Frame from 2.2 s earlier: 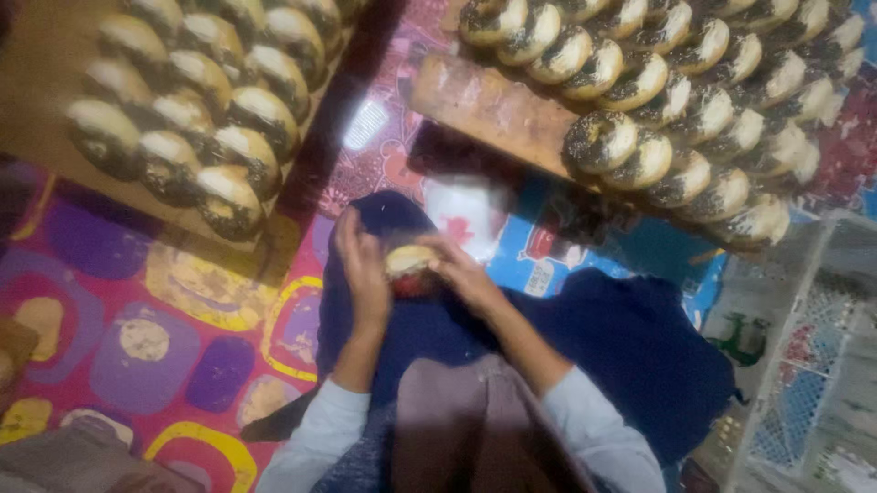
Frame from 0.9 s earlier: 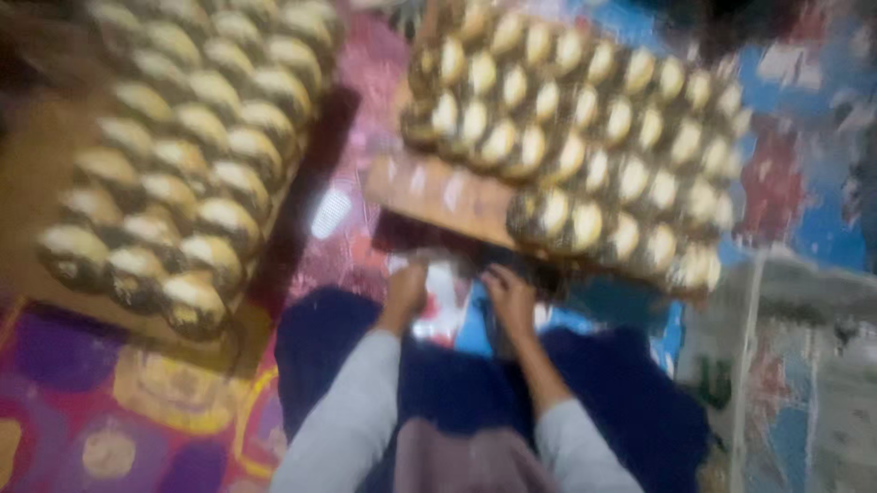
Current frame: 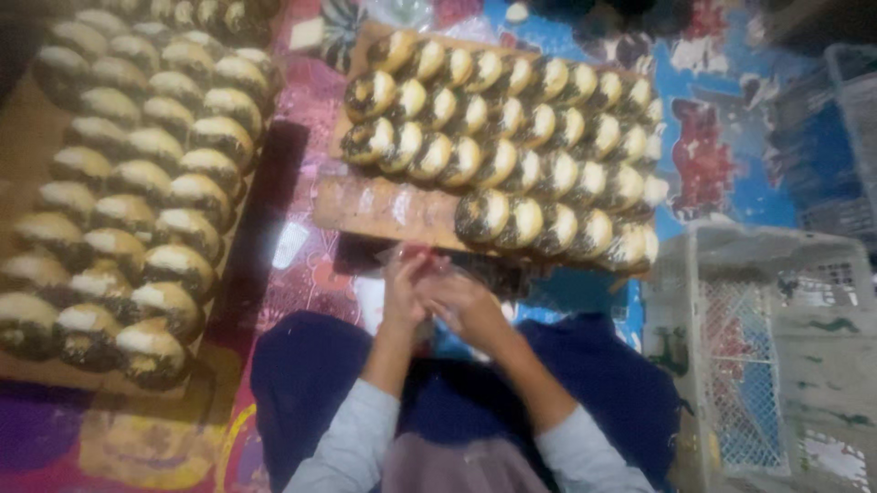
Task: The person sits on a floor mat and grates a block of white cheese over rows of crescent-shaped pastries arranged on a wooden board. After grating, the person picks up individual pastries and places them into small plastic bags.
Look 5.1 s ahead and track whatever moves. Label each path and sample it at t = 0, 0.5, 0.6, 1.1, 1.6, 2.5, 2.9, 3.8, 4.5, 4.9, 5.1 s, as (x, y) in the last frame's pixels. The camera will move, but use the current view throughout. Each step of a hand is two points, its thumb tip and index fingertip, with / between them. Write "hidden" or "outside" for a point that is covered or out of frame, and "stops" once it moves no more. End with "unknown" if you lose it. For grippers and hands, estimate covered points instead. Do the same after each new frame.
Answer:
chocolate and cheese doughnut: (482, 216) (500, 236) (489, 257) (450, 229) (391, 307) (322, 365) (343, 361) (347, 372) (494, 321) stops
clear plastic bag with red logo: (418, 267) (406, 228) (403, 225) (445, 218) (395, 305) (328, 360) (346, 360) (348, 372) (493, 321) stops
clear plastic bag with red logo: hidden hidden hidden hidden hidden hidden hidden hidden (412, 311) (406, 299) (447, 267)
left hand: (426, 254)/(426, 242) (371, 224)/(396, 215) (373, 220)/(399, 207) (453, 263)/(433, 240) (389, 337)/(396, 320) (306, 359)/(308, 343) (305, 355)/(319, 351) (308, 396)/(311, 398) (407, 307)/(404, 303) (392, 264)/(374, 240) (440, 288)/(437, 268)
right hand: (430, 305)/(425, 287) (482, 267)/(516, 218) (472, 284)/(504, 233) (444, 253)/(471, 213) (400, 317)/(400, 288) (393, 334)/(385, 311) (355, 337)/(338, 337) (380, 357)/(385, 368) (446, 282)/(469, 273) (424, 287)/(426, 269) (449, 290)/(445, 267)

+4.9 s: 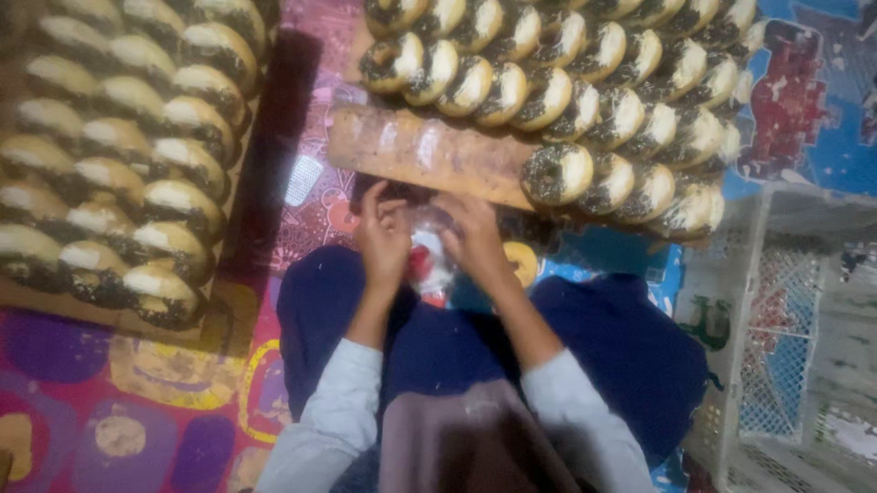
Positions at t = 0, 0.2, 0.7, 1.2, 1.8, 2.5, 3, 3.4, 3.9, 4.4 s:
chocolate and cheese doughnut: (556, 173) (556, 173) (556, 173) (499, 207) (497, 157) (333, 342) (329, 363) (335, 320) (307, 309) (507, 271)
clear plastic bag with red logo: (422, 249) (478, 216) (478, 164) (477, 162) (495, 139) (309, 358) (293, 389) (312, 339) (295, 320) (505, 276)
left hand: (406, 209)/(385, 181) (461, 240)/(459, 218) (438, 156)/(454, 147) (421, 169)/(452, 141) (505, 222)/(464, 192) (315, 311)/(319, 296) (311, 333)/(313, 318) (315, 330)/(296, 306) (286, 324)/(295, 331) (471, 275)/(466, 267)
right hand: (443, 237)/(445, 216) (471, 243)/(467, 217) (563, 214)/(593, 139) (496, 244)/(528, 195) (494, 184)/(519, 146) (349, 330)/(360, 324) (323, 319)/(299, 294) (367, 317)/(379, 281) (352, 287)/(362, 296) (509, 257)/(510, 258)

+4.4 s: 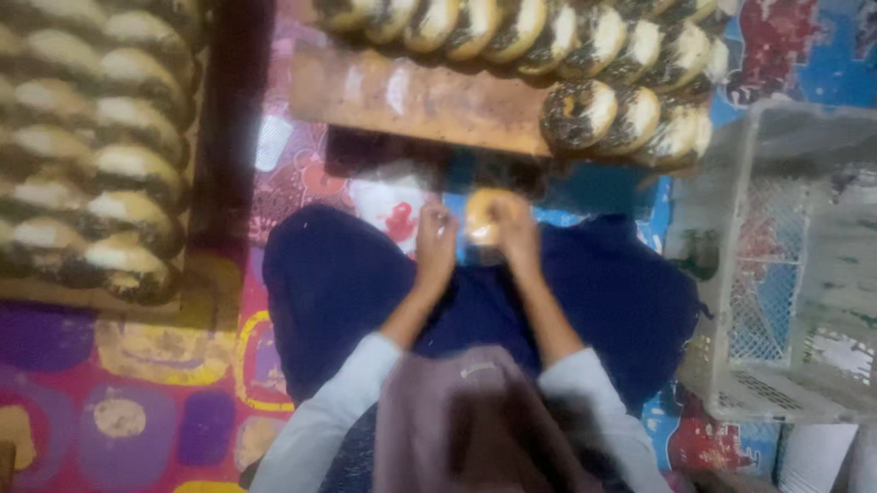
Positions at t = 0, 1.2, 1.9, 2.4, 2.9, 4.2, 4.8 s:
bagged chocolate and cheese doughnut: hidden (574, 306) (710, 339) (730, 333) stops
chocolate and cheese doughnut: hidden (562, 295) (720, 338) (733, 339) stops
chocolate and cheese doughnut: (489, 216) (567, 281) (734, 336) (751, 336) stops
chocolate and cheese doughnut: (578, 114) (578, 114) (578, 114) (578, 114) (578, 114) (519, 135) (485, 130)
clear plastic bag with red logo: hidden (561, 295) (720, 338) (733, 339) stops
clear plastic bag with red logo: (486, 219) (570, 277) (734, 336) (751, 336) stops
clear plastic bag with red logo: hidden hidden (384, 208) (446, 168) (476, 170) (483, 110) (484, 126)
left hand: (453, 224)/(448, 216) (562, 273)/(563, 249) (381, 189)/(374, 177) (440, 182)/(442, 173) (452, 159)/(453, 150) (421, 89)/(455, 67) (505, 192)/(507, 177)
right hand: (492, 204)/(493, 205) (592, 280)/(623, 235) (710, 329)/(727, 321) (459, 168)/(463, 144) (512, 184)/(506, 171) (506, 174)/(549, 118) (488, 150)/(514, 110)

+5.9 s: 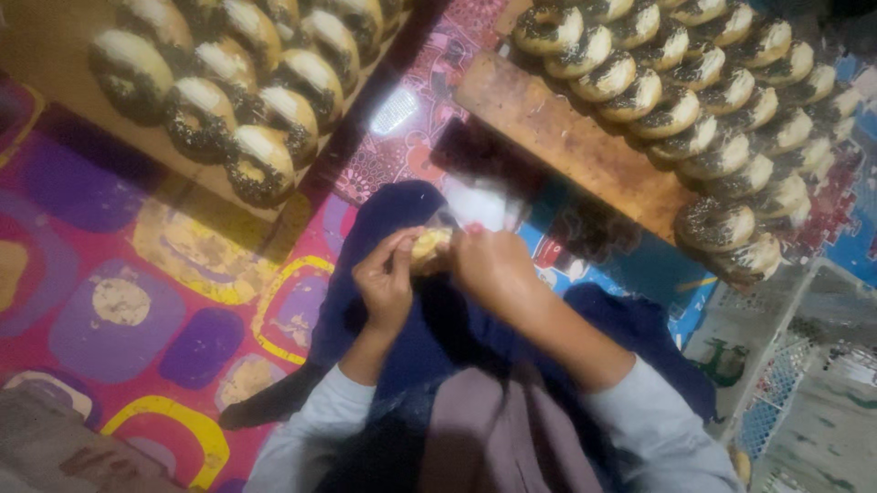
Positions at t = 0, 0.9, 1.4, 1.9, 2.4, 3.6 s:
chocolate and cheese doughnut: (430, 249) (425, 260) (432, 242) (458, 264) (458, 233) hidden
clear plastic bag with red logo: (436, 242) (426, 254) (429, 242) (442, 268) (439, 236) hidden
left hand: (404, 239)/(413, 231) (398, 231)/(409, 223) (399, 235)/(409, 224) (407, 239)/(423, 238) (426, 260)/(423, 269) (606, 244)/(628, 228)
right hand: (450, 253)/(462, 253) (433, 250)/(426, 230) (486, 262)/(498, 209) (473, 237)/(452, 234) (478, 251)/(476, 248) (602, 228)/(623, 199)

